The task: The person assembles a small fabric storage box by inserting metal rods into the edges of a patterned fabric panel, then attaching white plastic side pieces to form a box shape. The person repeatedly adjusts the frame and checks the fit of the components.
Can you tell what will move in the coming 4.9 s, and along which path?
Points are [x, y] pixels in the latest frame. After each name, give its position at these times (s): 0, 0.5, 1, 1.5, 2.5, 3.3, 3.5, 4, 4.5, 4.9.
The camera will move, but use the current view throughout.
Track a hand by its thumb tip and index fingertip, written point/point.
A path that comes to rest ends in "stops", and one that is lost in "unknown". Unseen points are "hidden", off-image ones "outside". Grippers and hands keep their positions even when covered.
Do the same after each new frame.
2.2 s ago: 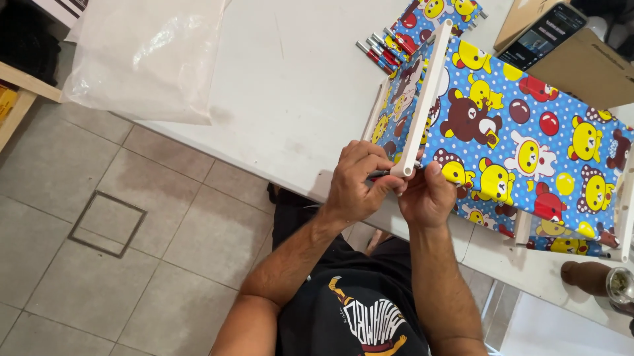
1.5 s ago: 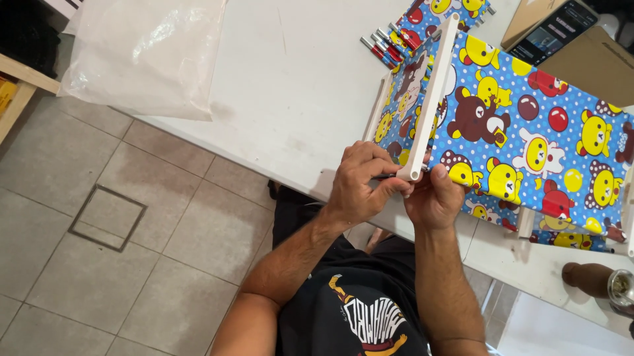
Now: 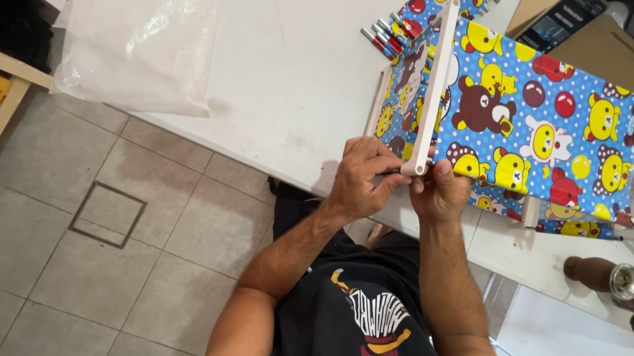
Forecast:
blue cartoon-print fabric box with white plastic frame: [517, 129] [520, 128] [488, 126] [430, 98] [505, 149] [505, 150] [510, 152] [514, 156] [515, 148] [585, 156]
left hand: [412, 178]/[406, 167] [426, 169]/[400, 176] [335, 113]/[334, 129] [364, 10]/outside [606, 123]/[578, 137] [588, 123]/[566, 132] [589, 125]/[564, 131] [590, 135]/[562, 136] [586, 121]/[563, 124] [541, 270]/[549, 250]
right hand: [444, 163]/[428, 153] [441, 157]/[424, 150] [432, 252]/[423, 240] [489, 207]/[489, 198] [558, 132]/[547, 125] [550, 129]/[536, 123] [554, 130]/[542, 124] [557, 132]/[539, 131] [562, 130]/[544, 133] [520, 205]/[525, 205]

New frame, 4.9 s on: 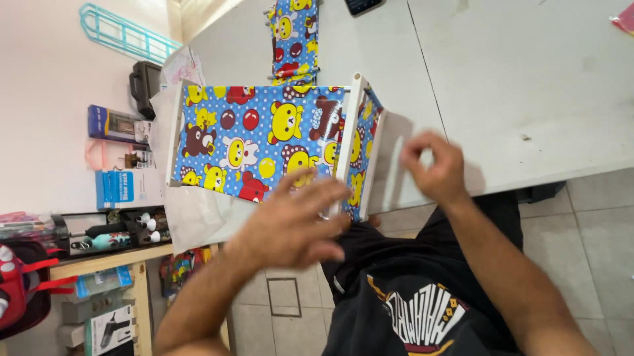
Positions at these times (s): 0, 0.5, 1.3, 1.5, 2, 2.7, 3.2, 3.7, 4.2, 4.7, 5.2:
blue cartoon-print fabric box with white plastic frame: [272, 143] [226, 103] [175, 135] [169, 133] [167, 140] [153, 143] [149, 152] [107, 189] [76, 189] [189, 91] [220, 128]
left hand: [348, 234]/[349, 211] [271, 180]/[268, 170] [92, 222]/[90, 201] [114, 219]/[104, 198] [134, 199]/[113, 194] [127, 199]/[122, 188] [123, 204]/[122, 189] [6, 267]/[1, 166] [13, 224]/[4, 92] [13, 34]/outside [27, 68]/[77, 10]
right hand: [391, 155]/[399, 150] [266, 184]/[264, 148] [146, 160]/[144, 161] [148, 157]/[166, 164] [143, 154]/[161, 163] [140, 158]/[163, 159] [154, 157]/[163, 160] [154, 84]/outside [33, 115]/[1, 23] outside outside

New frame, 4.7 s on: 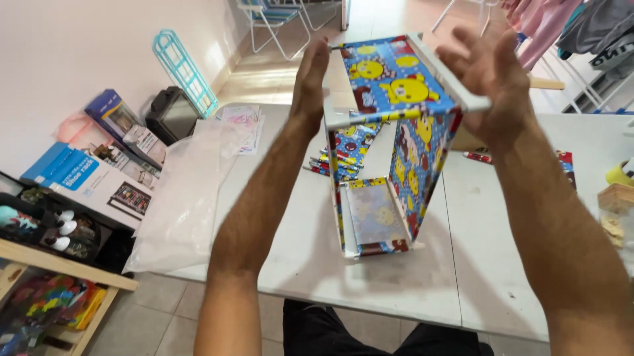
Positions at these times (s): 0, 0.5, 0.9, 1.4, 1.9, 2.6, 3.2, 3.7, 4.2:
blue cartoon-print fabric box with white plastic frame: [388, 138] [401, 169] [398, 170] [395, 161] [395, 162] [399, 169] [404, 174] [393, 166] [420, 157]
left hand: [322, 49]/[327, 42] [328, 69]/[333, 58] [327, 68]/[316, 50] [325, 127]/[340, 55] [313, 132]/[329, 60] [323, 25]/[365, 22] [346, 29]/[378, 28] [297, 185]/[308, 189] [311, 270]/[315, 247]
right hand: [512, 41]/[454, 33] [470, 61]/[442, 53] [470, 58]/[442, 49] [570, 108]/[471, 64] [518, 116]/[462, 77] [438, 31]/[410, 44] [431, 44]/[415, 49] [449, 231]/[455, 147] unknown

